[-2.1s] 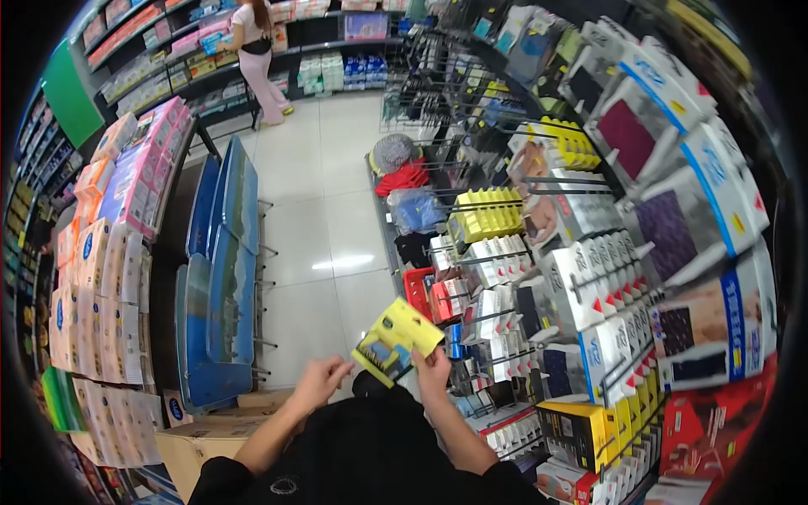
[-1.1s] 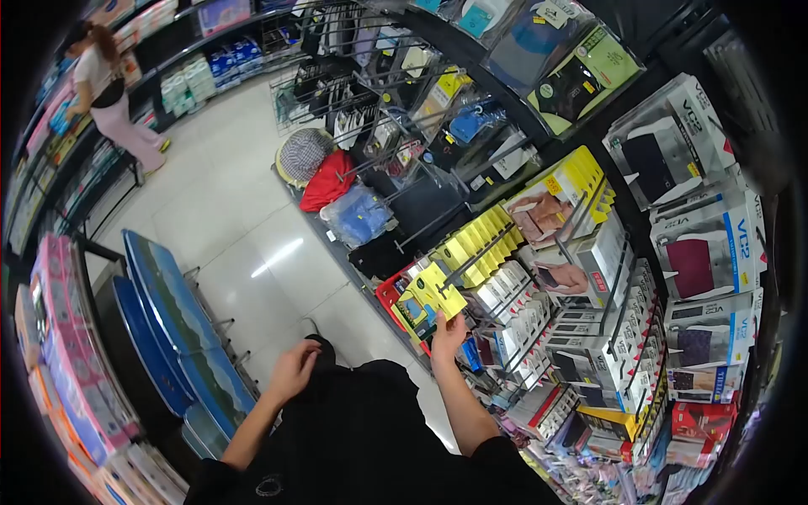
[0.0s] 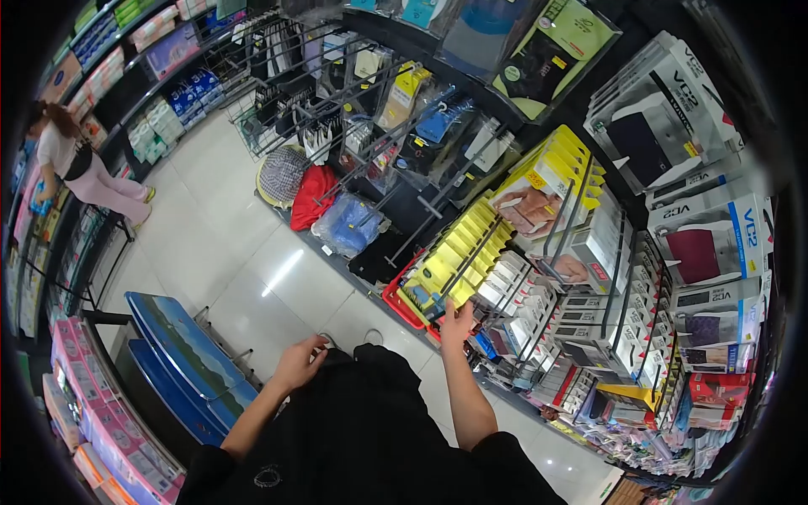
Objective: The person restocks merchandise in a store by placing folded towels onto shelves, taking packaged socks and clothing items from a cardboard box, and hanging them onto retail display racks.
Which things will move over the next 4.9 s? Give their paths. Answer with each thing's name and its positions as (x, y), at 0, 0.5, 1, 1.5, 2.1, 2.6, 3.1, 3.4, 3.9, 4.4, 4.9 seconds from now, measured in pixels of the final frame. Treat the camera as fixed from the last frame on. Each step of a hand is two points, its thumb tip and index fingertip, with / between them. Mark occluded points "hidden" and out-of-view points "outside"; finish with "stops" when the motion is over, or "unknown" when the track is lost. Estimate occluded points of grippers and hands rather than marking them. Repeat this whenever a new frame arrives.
yellow underwear package: (432, 290) (432, 273) (444, 274) (437, 280) (437, 280) (437, 280) (437, 280) (437, 280) (437, 280) hidden hidden
left hand: (325, 352)/(325, 342) (336, 358)/(335, 346) (351, 367)/(347, 354) (356, 360)/(355, 349) (329, 299)/(355, 312) (347, 344)/(377, 374) (425, 445)/(423, 461) (455, 491)/(445, 497) outside (530, 501)/(520, 504) (552, 493)/(545, 495)
right hand: (450, 300)/(457, 295) (455, 286)/(460, 280) (453, 288)/(465, 284) (441, 296)/(445, 299) (293, 357)/(303, 319) (331, 384)/(353, 358) (412, 457)/(437, 448) (445, 492)/(461, 487) outside outside outside

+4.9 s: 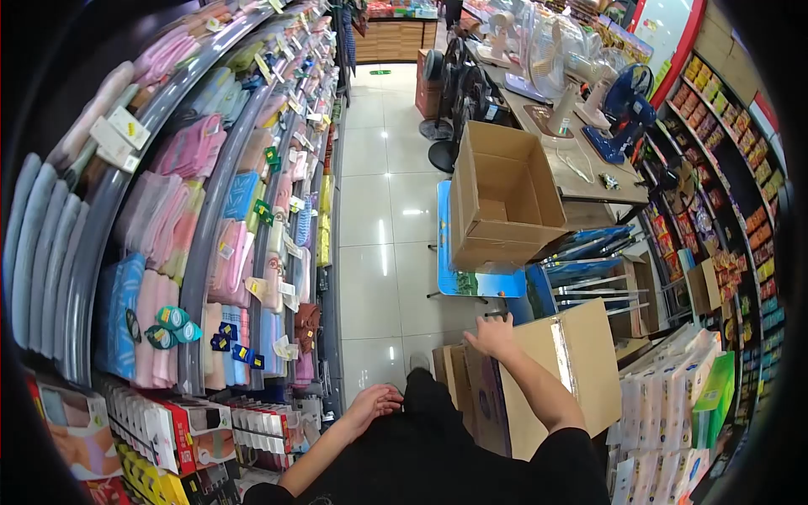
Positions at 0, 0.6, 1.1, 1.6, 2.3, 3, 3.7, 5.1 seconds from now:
left hand: (386, 389)/(395, 391) (392, 314)/(400, 317) (453, 212)/(452, 220) (425, 191)/(423, 193) (295, 161)/(279, 156) (307, 133)/(290, 135) (289, 140)/(282, 140) outside
right hand: (468, 329)/(482, 317) (467, 327)/(478, 320) (497, 198)/(499, 196) (445, 171)/(449, 170) (351, 166)/(356, 164) (372, 119)/(374, 120) (376, 123)/(378, 124) (361, 126)/(360, 128)

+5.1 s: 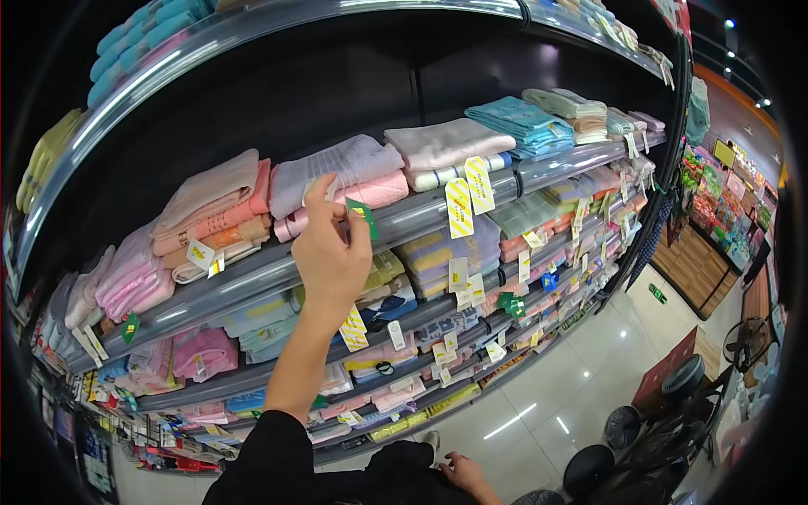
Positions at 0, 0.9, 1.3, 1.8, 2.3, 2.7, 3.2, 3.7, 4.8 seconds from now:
left hand: (353, 215)/(338, 183) (510, 412)/(508, 408) (591, 367)/(586, 365) (628, 336)/(624, 335) (661, 308)/(657, 307) (651, 302)/(648, 302) (643, 279)/(640, 280) (609, 292)/(606, 292) (621, 265)/(618, 264)
right hand: (439, 467)/(448, 459) (509, 419)/(510, 415) (588, 372)/(587, 371) (626, 339)/(623, 339) (658, 314)/(655, 314) (653, 303)/(652, 303) (643, 282)/(641, 283) (620, 233)/(617, 233) (619, 233)/(617, 232)

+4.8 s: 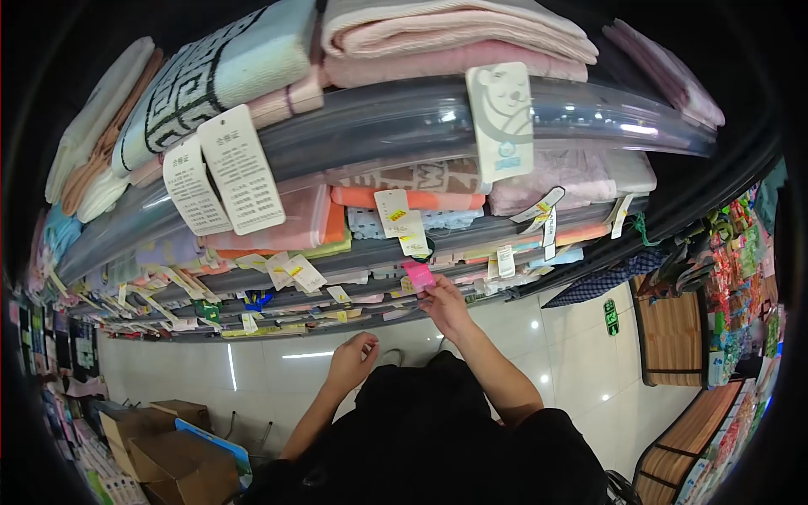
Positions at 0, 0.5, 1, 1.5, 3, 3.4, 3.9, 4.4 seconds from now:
left hand: (376, 348)/(373, 342) (392, 271)/(387, 264) (400, 267)/(390, 265) (372, 255)/(364, 250) (410, 279)/(390, 271) (415, 292)/(406, 280) (336, 404)/(328, 389) (294, 423)/(291, 414)
right hand: (429, 287)/(429, 282) (454, 319)/(448, 317) (453, 323)/(447, 325) (448, 307)/(442, 308) (477, 337)/(477, 338) (437, 343)/(438, 340) (360, 375)/(361, 370) (299, 395)/(299, 389)

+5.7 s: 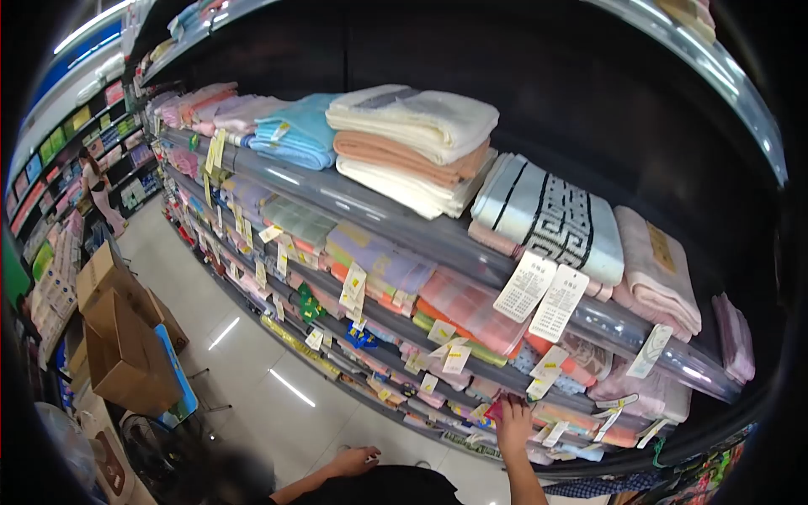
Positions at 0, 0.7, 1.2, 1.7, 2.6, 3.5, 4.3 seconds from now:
bright pink towel tag: (496, 410) (490, 414) (482, 413) (473, 411) hidden hidden hidden
left hand: (377, 462)/(378, 454) (355, 454)/(362, 447) unknown
right hand: (496, 421)/(504, 398) (505, 404)/(510, 393) unknown

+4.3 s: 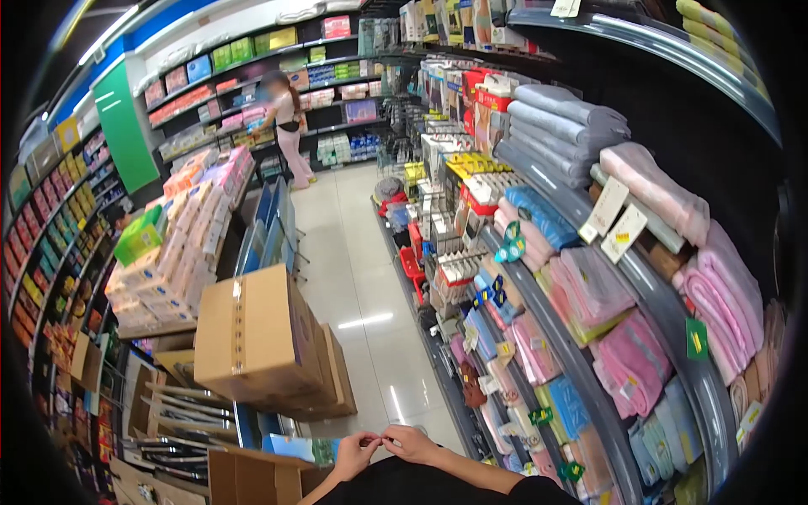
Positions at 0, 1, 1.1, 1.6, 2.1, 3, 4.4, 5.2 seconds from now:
red and white underwear box: hidden hidden hidden (436, 283) (436, 283) (436, 283) (433, 291) (447, 297)
left hand: (380, 440)/(377, 438) (406, 337)/(404, 337) (401, 322)/(400, 324) (368, 272)/(369, 273) (378, 268)/(379, 269) (406, 281)/(406, 282) (342, 273)/(343, 274) (345, 255)/(346, 256)
right hand: (384, 442)/(384, 439) (409, 337)/(410, 338) (404, 322)/(406, 323) (370, 270)/(372, 272) (380, 265)/(382, 267) (409, 281)/(412, 282) (446, 286)/(446, 292) (433, 313)/(433, 317)

